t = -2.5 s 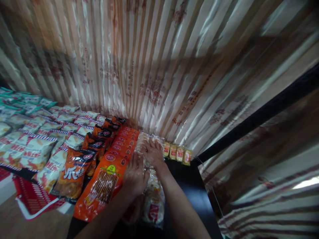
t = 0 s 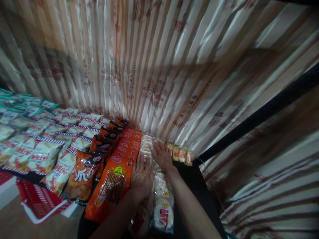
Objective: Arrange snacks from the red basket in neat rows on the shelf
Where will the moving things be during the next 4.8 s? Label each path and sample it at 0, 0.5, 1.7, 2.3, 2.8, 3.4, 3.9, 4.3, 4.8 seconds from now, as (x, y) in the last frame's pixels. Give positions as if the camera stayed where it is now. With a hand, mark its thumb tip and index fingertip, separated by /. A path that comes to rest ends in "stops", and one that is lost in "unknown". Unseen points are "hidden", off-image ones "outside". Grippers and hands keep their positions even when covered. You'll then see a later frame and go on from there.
left hand: (152, 170)/(148, 158) (153, 176)/(149, 163) (136, 169)/(133, 156) (127, 171)/(124, 159) (126, 172)/(124, 160) (148, 216)/(148, 194) (144, 234)/(148, 217) (146, 235)/(147, 216) (149, 233)/(148, 214)
right hand: (152, 149)/(154, 143) (152, 155)/(155, 147) (146, 164)/(146, 154) (121, 156)/(120, 150) (120, 156)/(120, 150) (178, 219)/(182, 200) (165, 222)/(173, 203) (164, 220)/(171, 200) (164, 219)/(172, 198)

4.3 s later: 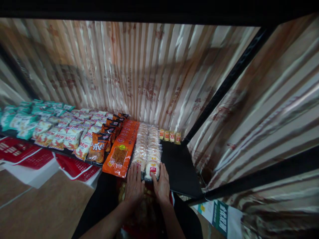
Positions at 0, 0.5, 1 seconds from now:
left hand: (141, 180)/(140, 167) (143, 178)/(141, 165) (152, 169)/(151, 156)
right hand: (153, 172)/(161, 164) (153, 171)/(160, 163) (162, 154)/(164, 151)

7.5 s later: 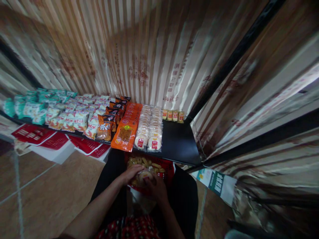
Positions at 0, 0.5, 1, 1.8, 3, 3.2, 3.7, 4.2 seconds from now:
round rice cracker pack with red label: (145, 176) (145, 167) (142, 154) (142, 147) (143, 143) stops
left hand: (145, 167)/(145, 172) (143, 162)/(142, 163) (138, 151)/(140, 149) (141, 154)/(142, 147) (144, 145)/(143, 141) (144, 145)/(143, 140) (146, 144)/(138, 136) (146, 143)/(138, 135)
right hand: (147, 178)/(148, 178) (149, 165)/(147, 166) (146, 157)/(148, 153) (145, 147)/(146, 148) (158, 146)/(159, 139) stops

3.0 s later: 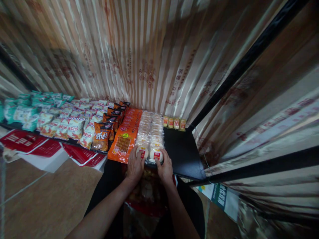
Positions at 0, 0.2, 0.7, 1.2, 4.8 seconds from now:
left hand: (143, 157)/(143, 152) (144, 157)/(142, 151) (146, 156)/(138, 146) (145, 154)/(137, 145) unknown
right hand: (158, 158)/(160, 150) (158, 158)/(161, 149) (158, 158)/(161, 149) (157, 158)/(162, 149) (149, 192)/(150, 180)

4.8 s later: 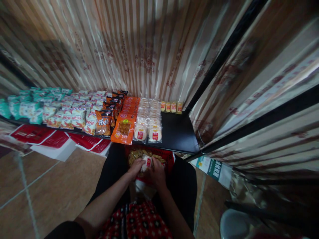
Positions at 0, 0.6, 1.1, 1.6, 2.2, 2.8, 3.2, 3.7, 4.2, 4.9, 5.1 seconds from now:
round rice cracker pack with red label: (147, 163) (146, 170) (154, 162) (158, 152) (157, 141) (157, 138) (157, 137) (155, 134) (155, 132) stops
right hand: (151, 167)/(150, 157) (148, 171)/(146, 165) (155, 162)/(154, 161) (158, 153)/(164, 147) (160, 141)/(162, 139) (159, 137)/(160, 136) (158, 137)/(161, 135) (159, 129)/(165, 125) (160, 127)/(166, 125) stops

